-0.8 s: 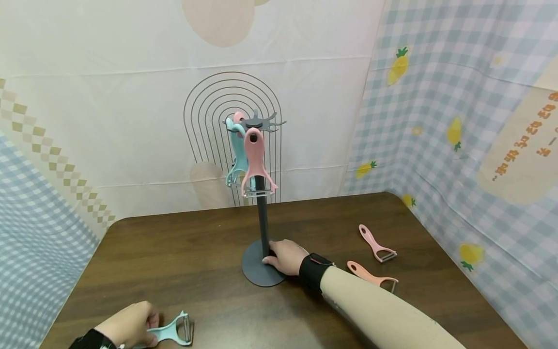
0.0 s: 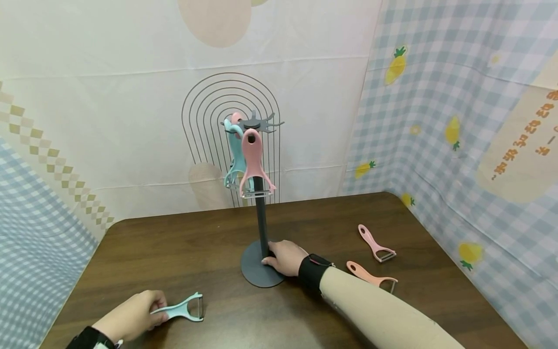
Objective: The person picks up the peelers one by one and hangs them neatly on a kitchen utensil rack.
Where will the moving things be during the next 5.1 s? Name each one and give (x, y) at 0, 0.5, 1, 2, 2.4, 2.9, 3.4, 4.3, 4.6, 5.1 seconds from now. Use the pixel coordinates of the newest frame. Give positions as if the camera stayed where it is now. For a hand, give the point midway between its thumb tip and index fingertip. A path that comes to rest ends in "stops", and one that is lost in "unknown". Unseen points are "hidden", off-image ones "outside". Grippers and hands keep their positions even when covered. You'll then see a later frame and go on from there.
light blue peeler: (180, 309) (184, 301) (185, 298) (188, 291) (188, 274) (200, 186) (220, 150) (244, 113) (248, 112) (250, 111)
left hand: (167, 317) (178, 295) (182, 288) (187, 283) (190, 272) (200, 194) (229, 156) (243, 130) (246, 130) (249, 126)

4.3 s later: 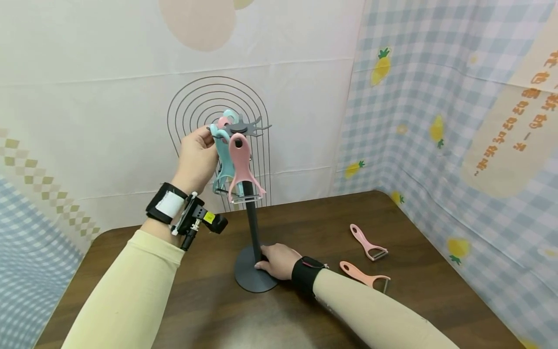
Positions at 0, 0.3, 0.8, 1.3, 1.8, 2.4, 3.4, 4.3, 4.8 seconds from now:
light blue peeler: (231, 116) (236, 116) (238, 115) (242, 118) stops
pink peeler: (367, 243) (367, 243) (367, 243) (367, 243) (367, 243) (367, 243) hidden (342, 225) (342, 225)
left hand: (231, 134) (234, 134) (237, 130) (235, 137) (220, 158) (235, 228) (268, 260) (270, 265) (268, 267)
right hand: (258, 260) (259, 260) (259, 260) (259, 260) (259, 261) (279, 239) (356, 239) (347, 230) (349, 230)

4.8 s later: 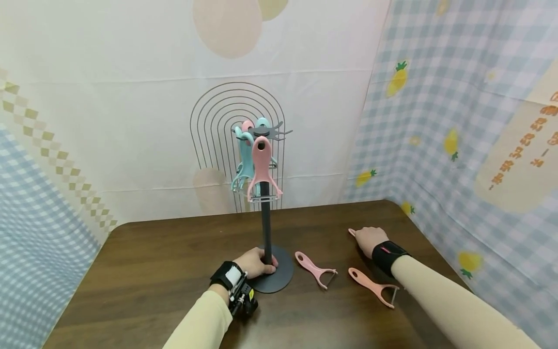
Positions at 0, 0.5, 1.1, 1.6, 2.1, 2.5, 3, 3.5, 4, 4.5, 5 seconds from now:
pink peeler: (352, 232) (337, 201) (313, 155) (294, 132) (286, 134) (284, 138) (281, 141) (280, 146) stops
pink peeler: (315, 269) (315, 269) (315, 269) (315, 269) (315, 269) (315, 269) (315, 269) (315, 269) (315, 269) (307, 267) (302, 260)

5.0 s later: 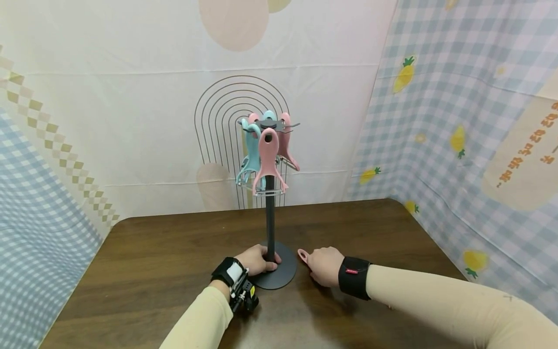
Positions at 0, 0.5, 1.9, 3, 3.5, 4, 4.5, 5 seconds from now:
pink peeler: (305, 257) (304, 258) (324, 204) (321, 169) (315, 145) (308, 139) (303, 138) (298, 142)
right hand: (314, 269) (318, 266) (330, 214) (325, 176) (317, 158) (311, 151) (307, 150) (301, 153)

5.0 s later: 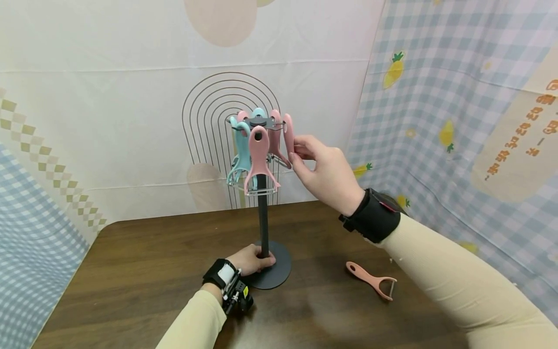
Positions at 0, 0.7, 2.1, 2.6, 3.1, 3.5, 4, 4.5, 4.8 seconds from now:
pink peeler: (289, 140) (282, 150) stops
orange peeler: (371, 279) (371, 279) (370, 279) (370, 279) (369, 276) (362, 264) (342, 207) (327, 175) (320, 161)
right hand: (293, 151) (303, 158) (363, 271) (367, 277) (365, 273) (360, 260) (343, 206) (330, 173) (323, 159)

